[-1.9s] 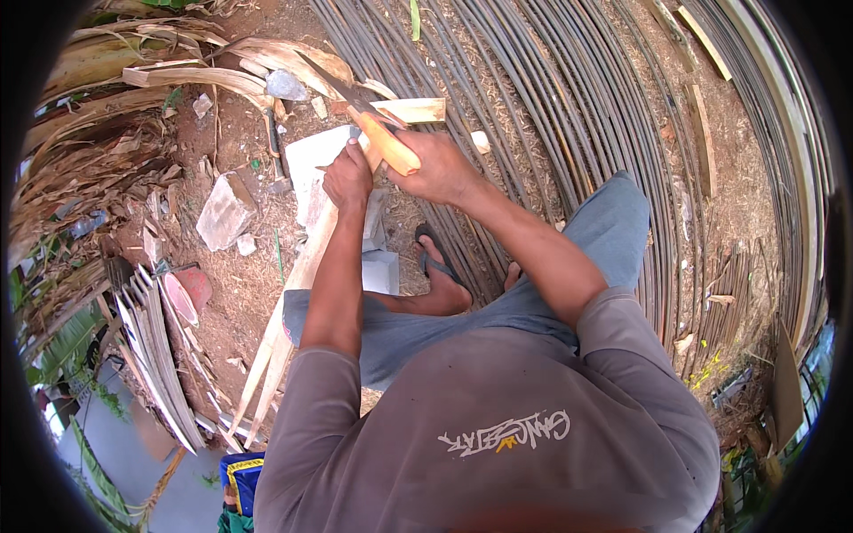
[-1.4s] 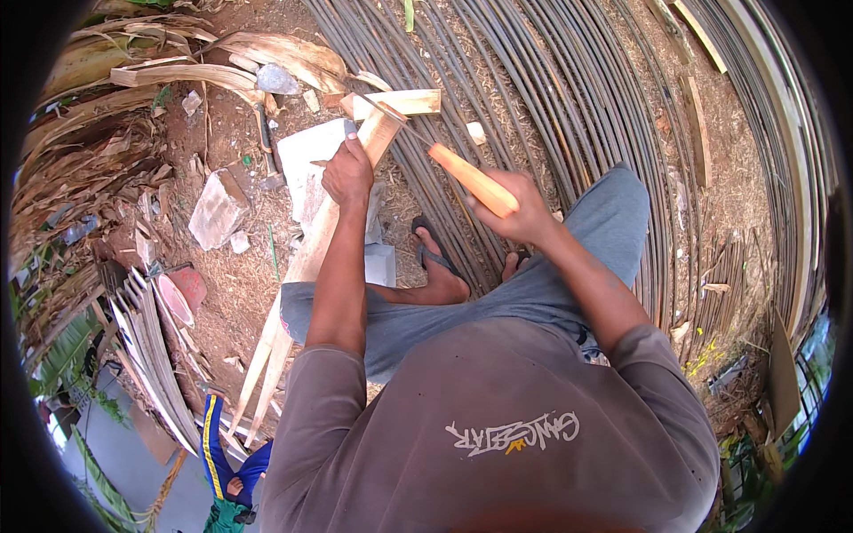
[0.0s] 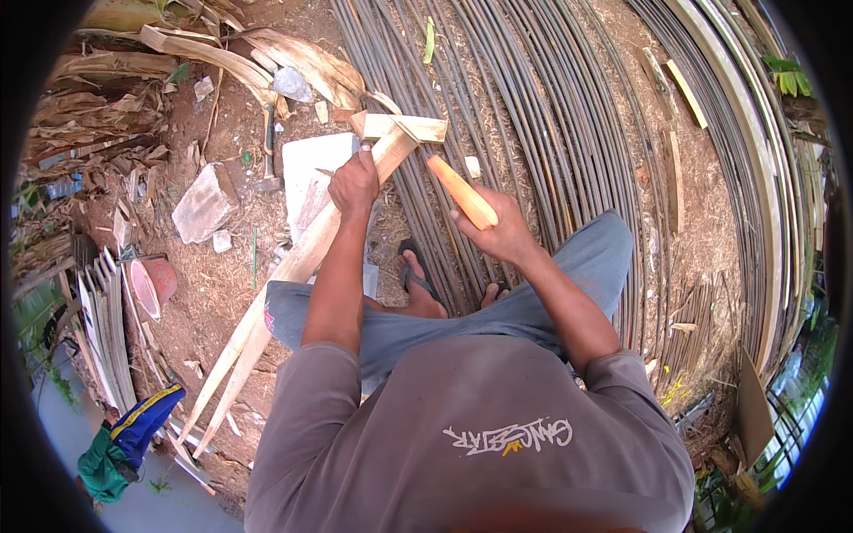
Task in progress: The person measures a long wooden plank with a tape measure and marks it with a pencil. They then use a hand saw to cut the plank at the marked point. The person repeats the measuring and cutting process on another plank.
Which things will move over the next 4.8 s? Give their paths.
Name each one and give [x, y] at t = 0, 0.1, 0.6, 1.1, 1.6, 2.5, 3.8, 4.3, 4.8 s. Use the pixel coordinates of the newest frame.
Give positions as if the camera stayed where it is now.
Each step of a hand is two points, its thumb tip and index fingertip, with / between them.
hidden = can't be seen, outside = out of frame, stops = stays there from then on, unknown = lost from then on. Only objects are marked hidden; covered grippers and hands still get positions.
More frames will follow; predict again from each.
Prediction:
hand saw with orange handle: [431, 159] [500, 235] [431, 152] [408, 133] [423, 139] [521, 268] [505, 253] [521, 274] [481, 222]
right hand: [466, 225]/[473, 217] [523, 298]/[525, 282] [472, 216]/[476, 209] [456, 190]/[463, 188] [469, 195]/[472, 191] [544, 332]/[547, 319] [531, 324]/[536, 314] [551, 351]/[557, 344] [509, 292]/[514, 281]

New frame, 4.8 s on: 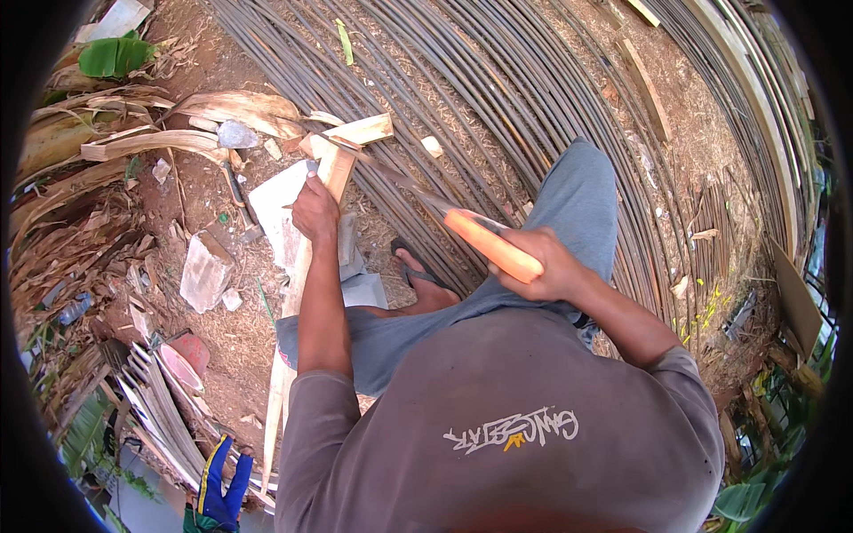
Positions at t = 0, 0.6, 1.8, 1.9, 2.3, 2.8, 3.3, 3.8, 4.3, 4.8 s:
hand saw with orange handle: [440, 208] [447, 209] [451, 215] [499, 245] [365, 163] [327, 147] [402, 174] [427, 152] [439, 117] [414, 118]
left hand: [312, 172]/[313, 184] [312, 173]/[314, 183] [310, 173]/[314, 188] [311, 172]/[315, 187] [310, 173]/[312, 185] [307, 173]/[310, 186] [308, 172]/[310, 187] [309, 174]/[304, 182] [385, 160]/[379, 165] [403, 199]/[395, 180]
right hand: [492, 269]/[493, 256] [499, 268]/[499, 255] [502, 278]/[507, 265] [549, 319]/[555, 306] [418, 220]/[421, 208] [374, 192]/[381, 178] [453, 229]/[455, 217] [463, 206]/[465, 195] [479, 181]/[487, 179] [476, 179]/[480, 170]

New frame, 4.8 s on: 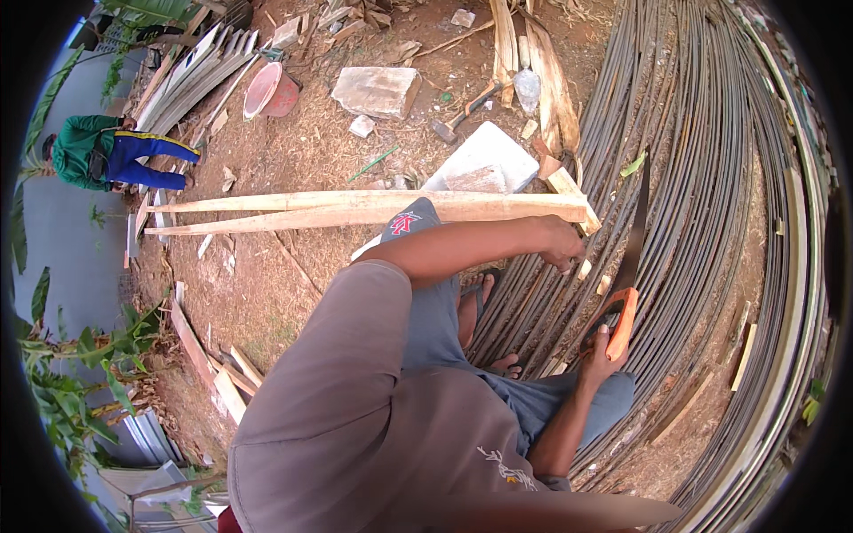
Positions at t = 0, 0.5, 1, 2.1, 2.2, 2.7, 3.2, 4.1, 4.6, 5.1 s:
hand saw with orange handle: [630, 263] [692, 309] outside [124, 248] [120, 245] [117, 245] [110, 244] [131, 218] [152, 217] [152, 217]
left hand: [561, 274]/[569, 261] [311, 328]/[310, 314] [262, 444]/[269, 440] [215, 418]/[219, 416] [199, 403]/[203, 401] [169, 357]/[172, 357] [128, 328]/[131, 328] [139, 284]/[143, 286] [161, 255]/[161, 250] [157, 254]/[161, 254]
right hand: [604, 327]/[609, 326] [656, 372]/[673, 344] outside [135, 270]/[140, 261] [129, 262]/[133, 256] [119, 252]/[125, 247] [113, 253]/[117, 246] [135, 227]/[136, 225] [157, 224]/[158, 224] [148, 254]/[151, 251]

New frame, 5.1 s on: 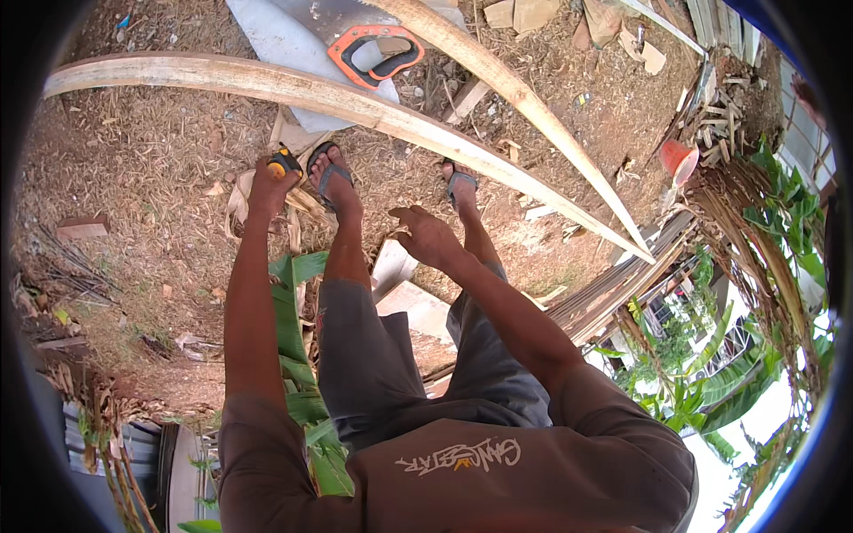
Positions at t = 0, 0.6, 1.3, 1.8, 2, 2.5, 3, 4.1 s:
yellow and black tape measure: [281, 165] [485, 421] [614, 411] [674, 394] [665, 356] [651, 357] [662, 335] [661, 292]
left hand: [295, 175]/[269, 158] [461, 401]/[470, 363] [601, 423]/[617, 391] [659, 372]/[652, 347] [661, 362]/[656, 343] [653, 367]/[651, 349] [664, 334]/[658, 328] [661, 293]/[657, 289]
right hand: [399, 236]/[392, 209] [508, 427]/[500, 387] [616, 401]/[613, 395] [633, 405]/[629, 398] [641, 376]/[633, 365] [649, 344]/[647, 339] [637, 343]/[632, 336] [617, 370]/[613, 367]

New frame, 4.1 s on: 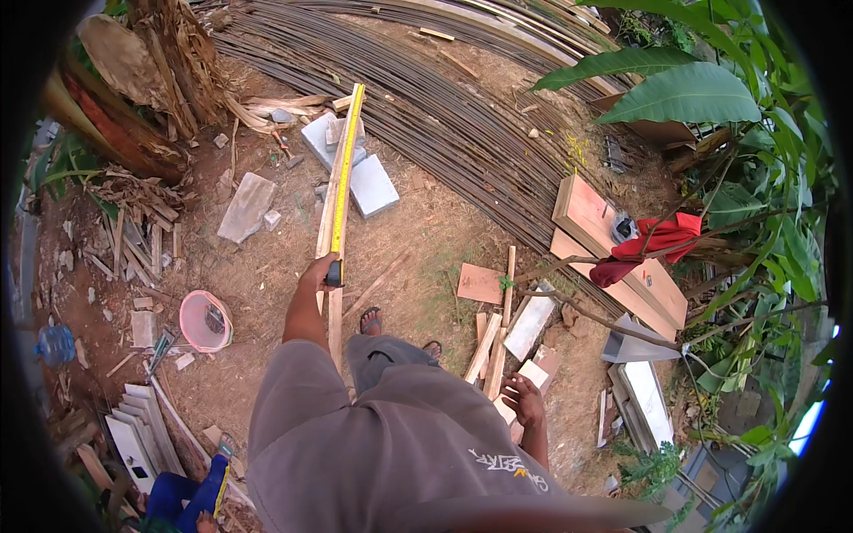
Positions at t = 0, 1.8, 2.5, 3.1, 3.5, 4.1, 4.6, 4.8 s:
yellow and black tape measure: [333, 273] [341, 444] [369, 522] outside outside outside stops
pink pencil: hidden outside [423, 422] [351, 515] outside outside outside outside
left hand: [338, 253]/[339, 265] [345, 430]/[347, 434] [371, 526]/[368, 521] outside outside outside stops
right hand: [517, 380]/[513, 376] outside [422, 423]/[423, 422] [358, 517]/[360, 514] outside outside outside outside

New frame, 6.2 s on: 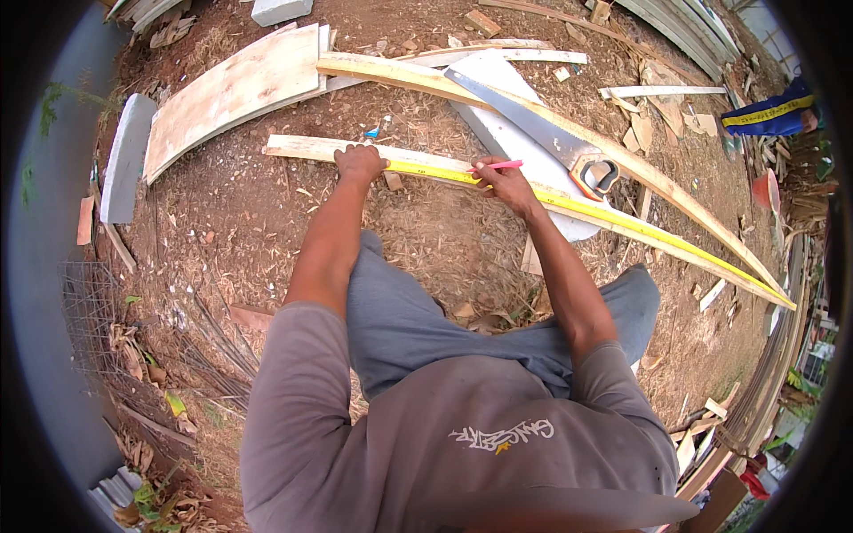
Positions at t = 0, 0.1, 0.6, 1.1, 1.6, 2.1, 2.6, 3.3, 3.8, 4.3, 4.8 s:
yellow and black tape measure: [357, 168] [357, 169] [356, 167] [356, 167] [354, 167] [354, 168] [352, 169] [356, 165] [389, 215] [471, 232] [505, 256]
pink pencil: [498, 165] [486, 161] [452, 148] [448, 148] [448, 150] [447, 151] [447, 149] [449, 152] [516, 217] [556, 209] [578, 208]
left hand: [388, 163]/[370, 158] [388, 165]/[370, 159] [391, 157]/[375, 153] [391, 156]/[376, 151] [391, 155]/[375, 150] [391, 156]/[375, 150] [388, 159]/[375, 149] [389, 160]/[375, 155] [432, 215]/[420, 219] [499, 232]/[494, 237] [528, 249]/[522, 255]
right hand: [477, 164]/[475, 168] [462, 162]/[463, 164] [431, 154]/[436, 152] [429, 155]/[432, 154] [425, 156]/[431, 156] [426, 156]/[431, 157] [427, 155]/[432, 156] [429, 154]/[431, 150] [498, 226]/[502, 217] [550, 216]/[554, 204] [578, 216]/[577, 205]

